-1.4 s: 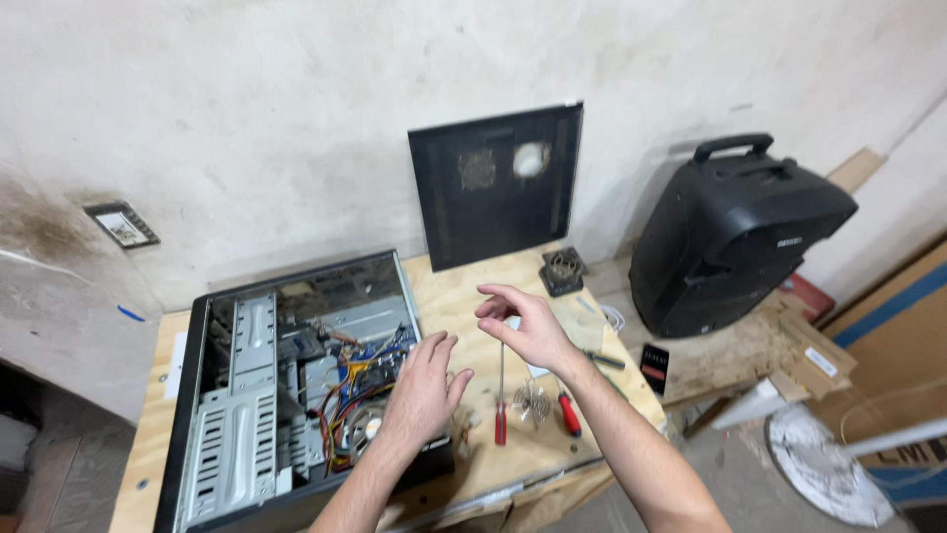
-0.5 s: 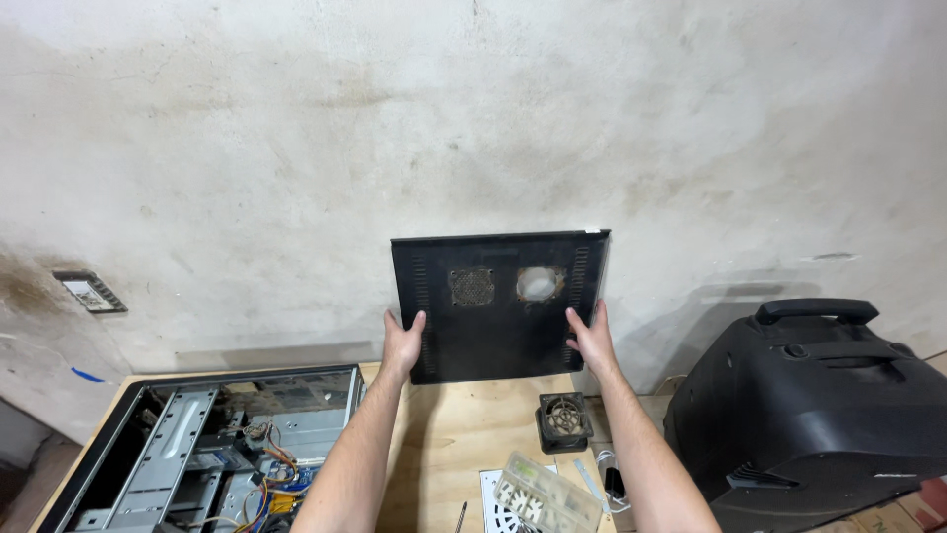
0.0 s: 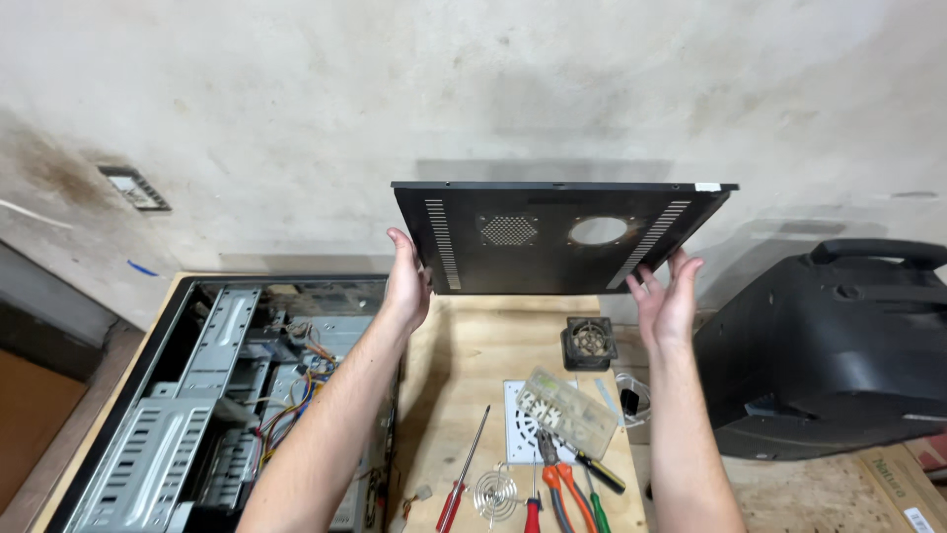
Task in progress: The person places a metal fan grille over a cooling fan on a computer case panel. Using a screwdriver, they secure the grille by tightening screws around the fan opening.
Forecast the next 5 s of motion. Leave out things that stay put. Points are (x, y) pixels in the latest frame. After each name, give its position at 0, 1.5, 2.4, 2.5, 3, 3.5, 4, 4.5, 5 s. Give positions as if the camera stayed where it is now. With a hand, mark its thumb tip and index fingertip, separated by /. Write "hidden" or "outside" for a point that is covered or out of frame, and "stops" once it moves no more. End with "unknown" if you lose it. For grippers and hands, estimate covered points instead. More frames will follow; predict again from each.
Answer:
black computer case side panel: (550, 241) (255, 487) (219, 448) (223, 445) (226, 443) (227, 449) (226, 449) (215, 448) (221, 453)
left hand: (386, 210)/(423, 220) outside/(140, 482) (140, 486)/(129, 441) (146, 479)/(134, 436) (153, 478)/(140, 435) (157, 479)/(142, 440) (148, 472)/(132, 442) (122, 470)/(109, 450) (126, 469)/(119, 451)
right hand: (710, 256)/(677, 242) (405, 504)/(437, 439) (362, 473)/(396, 425) (363, 472)/(397, 425) (359, 475)/(395, 427) (363, 476)/(398, 430) (365, 472)/(395, 429) stops

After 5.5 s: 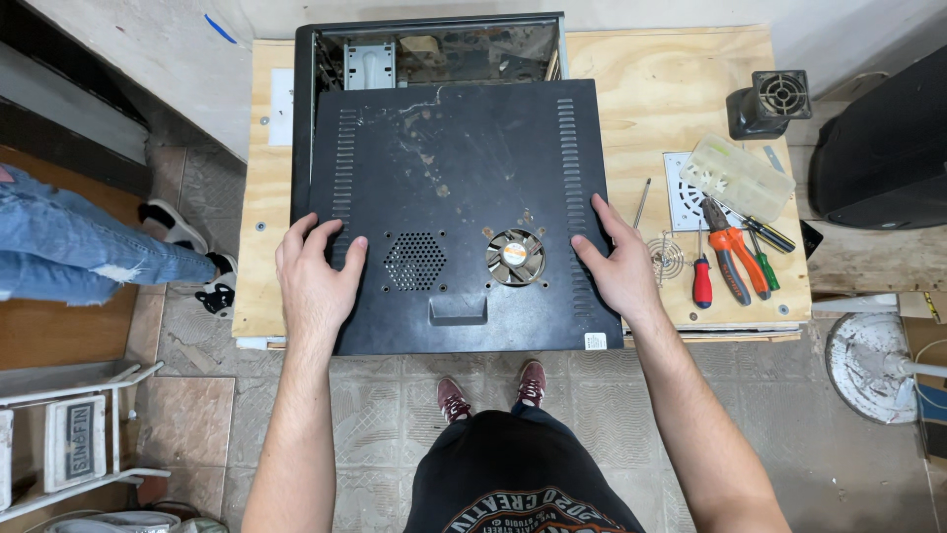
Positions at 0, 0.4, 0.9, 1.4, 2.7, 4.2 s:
left hand: (361, 241)/(339, 226) (341, 235)/(328, 221) (339, 237)/(327, 223) (339, 235)/(327, 220) (334, 229)/(325, 217) (330, 221)/(322, 210)

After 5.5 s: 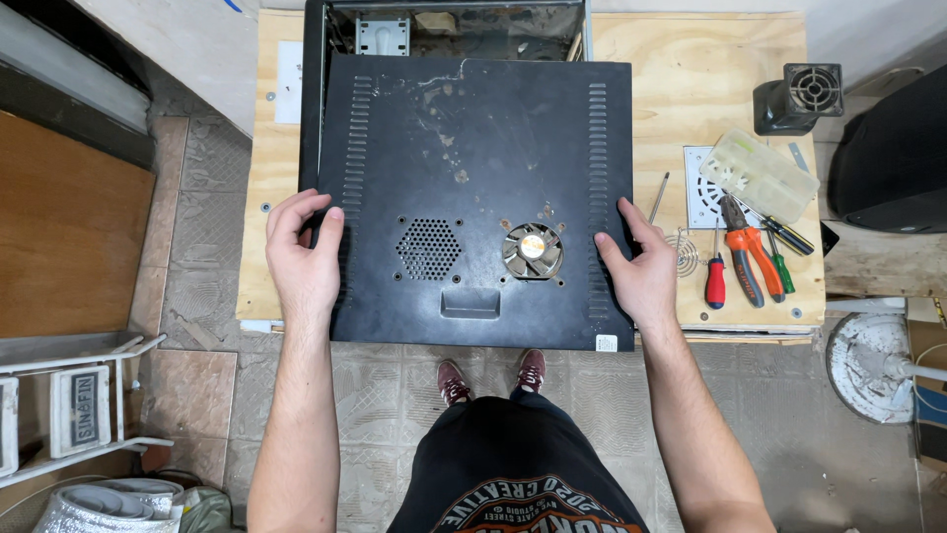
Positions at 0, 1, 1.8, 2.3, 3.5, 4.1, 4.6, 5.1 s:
left hand: (338, 211)/(328, 198) (318, 212)/(308, 202) (348, 208)/(339, 196) (344, 204)/(336, 193) (340, 202)/(334, 193) (336, 206)/(329, 198) (335, 231)/(326, 225) (336, 229)/(327, 222)
right hand: (600, 239)/(625, 200) (594, 244)/(618, 201) (613, 237)/(637, 200) (601, 231)/(622, 194) (598, 224)/(616, 187) (604, 213)/(620, 175) (597, 209)/(607, 171) (597, 212)/(608, 173)

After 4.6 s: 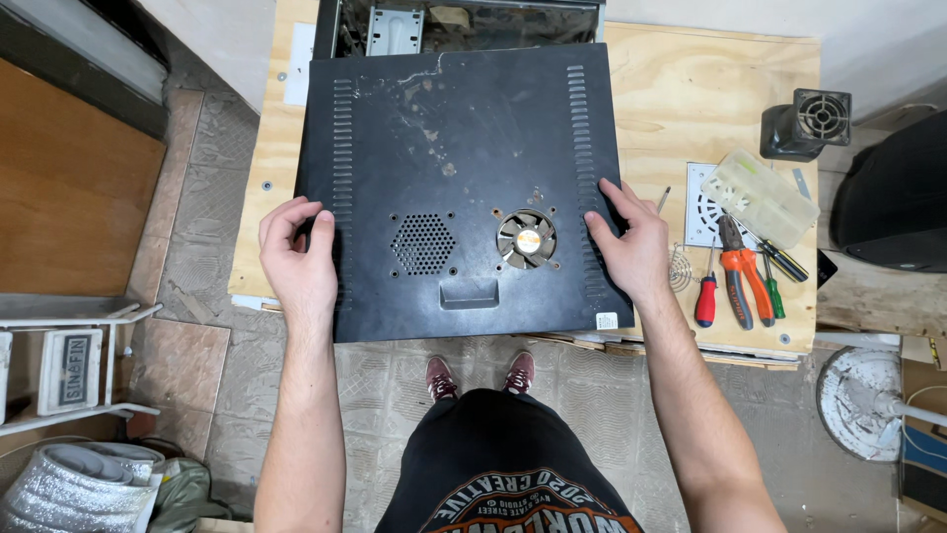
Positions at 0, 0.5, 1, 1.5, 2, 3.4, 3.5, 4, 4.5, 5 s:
left hand: (327, 214)/(319, 207) (329, 212)/(320, 204) (328, 215)/(319, 208) (329, 221)/(320, 213) (328, 221)/(319, 214) (329, 223)/(321, 216) (330, 224)/(321, 217) (341, 228)/(333, 221) (545, 295)/(525, 243) (543, 294)/(529, 243)

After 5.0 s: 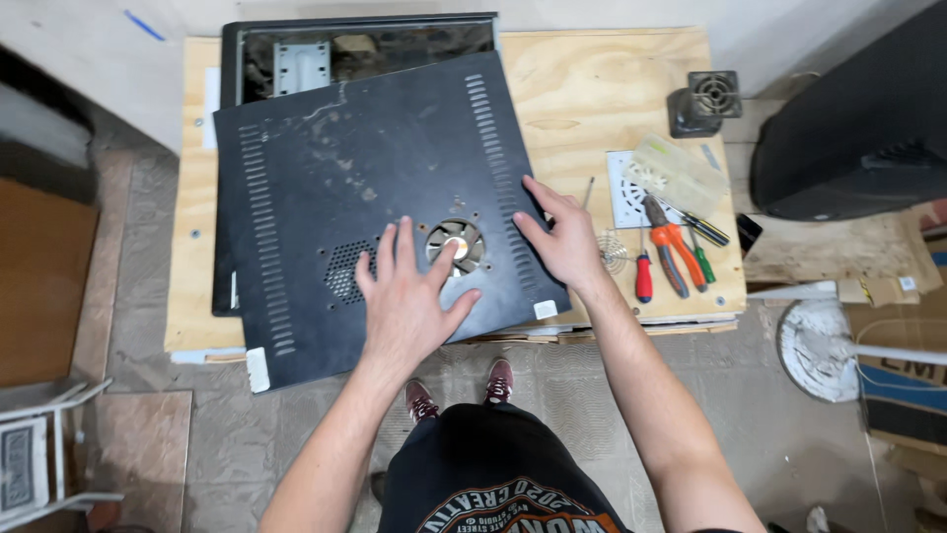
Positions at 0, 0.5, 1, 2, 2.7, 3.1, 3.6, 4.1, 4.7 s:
right hand: (519, 216)/(525, 177) (625, 247)/(635, 225) (595, 276)/(619, 234) (605, 262)/(599, 254) (613, 251)/(611, 242) (597, 233)/(589, 224) (610, 263)/(607, 255) stops

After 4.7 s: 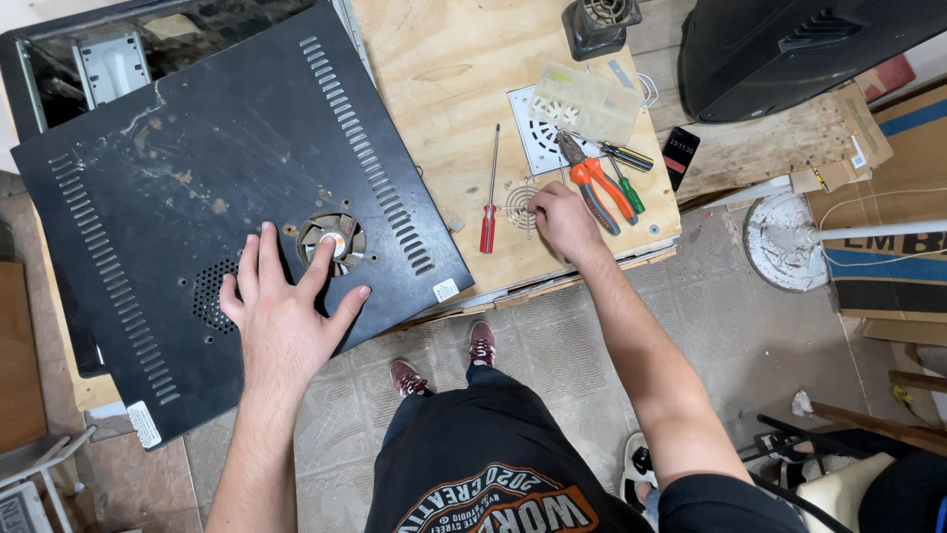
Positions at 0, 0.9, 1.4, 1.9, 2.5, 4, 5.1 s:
right hand: (538, 210)/(531, 208) (534, 214)/(530, 209) (534, 215)/(530, 211) (517, 191)/(513, 186) (522, 230)/(539, 186) (515, 233)/(535, 179) (418, 190)/(409, 157)

